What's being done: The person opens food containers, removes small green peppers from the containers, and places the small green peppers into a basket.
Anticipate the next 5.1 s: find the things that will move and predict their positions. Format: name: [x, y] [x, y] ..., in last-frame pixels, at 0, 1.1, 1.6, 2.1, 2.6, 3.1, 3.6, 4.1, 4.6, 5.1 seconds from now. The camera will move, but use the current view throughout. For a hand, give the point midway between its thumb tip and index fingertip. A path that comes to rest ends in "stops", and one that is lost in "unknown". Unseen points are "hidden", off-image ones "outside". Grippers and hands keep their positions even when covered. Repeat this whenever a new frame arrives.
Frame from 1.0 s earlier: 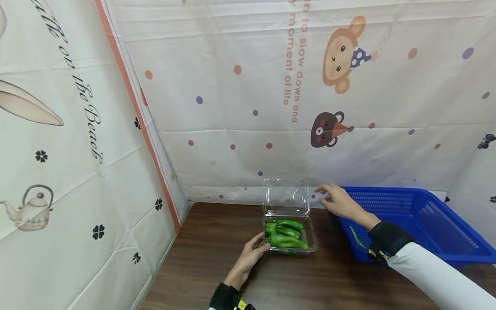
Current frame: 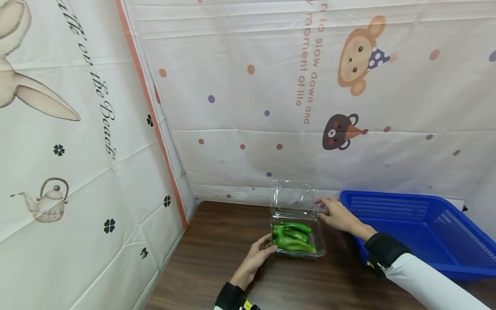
right hand: [318, 211] [300, 226] [298, 231] [299, 232] [302, 226] [302, 223] [305, 222] [307, 218] [303, 222] [304, 228]

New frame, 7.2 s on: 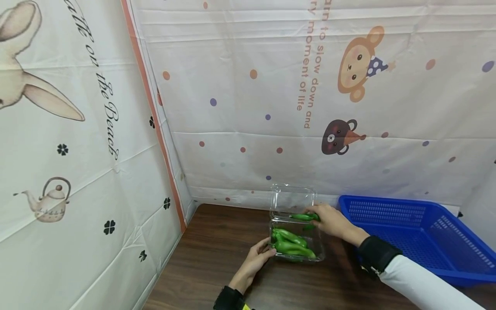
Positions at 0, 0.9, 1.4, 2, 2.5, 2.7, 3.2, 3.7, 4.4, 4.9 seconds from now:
pair of slim green peppers: [306, 219] [312, 205] [313, 199] [322, 194] [329, 185] [332, 183] [342, 178] [351, 172] [365, 169] [371, 170]
right hand: [309, 221] [314, 206] [315, 200] [323, 194] [332, 185] [336, 184] [345, 178] [357, 172] [372, 169] [377, 171]

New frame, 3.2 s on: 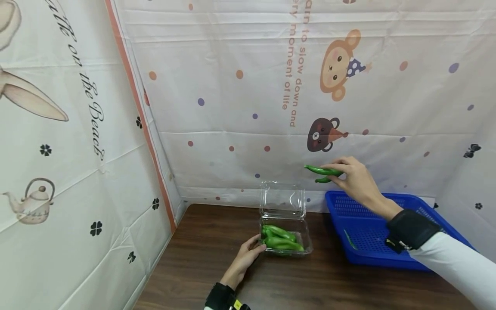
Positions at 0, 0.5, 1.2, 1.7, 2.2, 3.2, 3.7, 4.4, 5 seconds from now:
pair of slim green peppers: [325, 174] [334, 168] [346, 165] [352, 166] [357, 169] [364, 175] [369, 179] [360, 178] [363, 187]
right hand: [329, 174] [339, 168] [353, 164] [357, 166] [362, 169] [369, 173] [373, 177] [363, 176] [366, 186]

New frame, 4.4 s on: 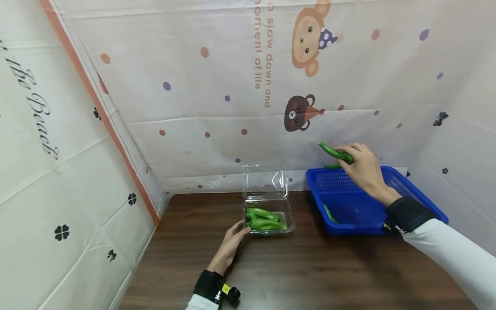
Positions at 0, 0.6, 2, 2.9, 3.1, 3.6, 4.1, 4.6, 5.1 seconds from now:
pair of slim green peppers: [337, 158] [341, 165] [338, 192] [338, 207] [337, 212] [339, 216] stops
right hand: [339, 155] [343, 164] [341, 192] [341, 208] [341, 212] [341, 217] [343, 212] [344, 177] [320, 170]

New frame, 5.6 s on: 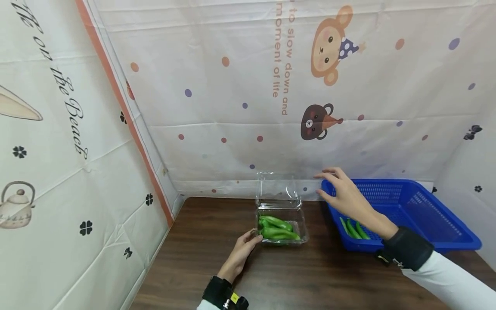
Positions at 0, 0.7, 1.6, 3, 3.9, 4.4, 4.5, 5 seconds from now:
thick green pepper with stem: [280, 233] [280, 233] [280, 233] [276, 233] [278, 227] [281, 213] [283, 209] [283, 204]
right hand: [318, 186] [297, 194] [289, 211] [278, 235] [280, 229] [282, 214] [284, 211] [285, 207]

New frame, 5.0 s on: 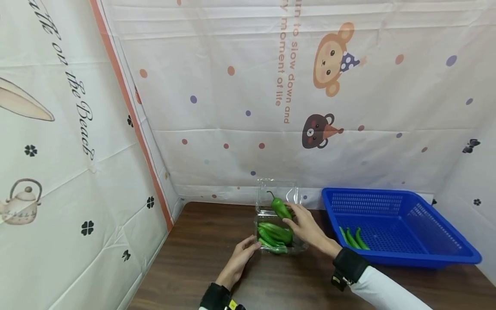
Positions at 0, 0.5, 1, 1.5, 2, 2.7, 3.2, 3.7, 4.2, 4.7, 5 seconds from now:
thick green pepper with stem: [283, 210] [290, 204] [296, 197] [302, 194] [308, 188] [312, 183] [315, 180] [319, 175] [321, 172] [327, 171] [331, 171]
right hand: [285, 213] [292, 205] [299, 200] [305, 196] [312, 191] [315, 184] [318, 181] [322, 177] [324, 173] [330, 173] [335, 173]

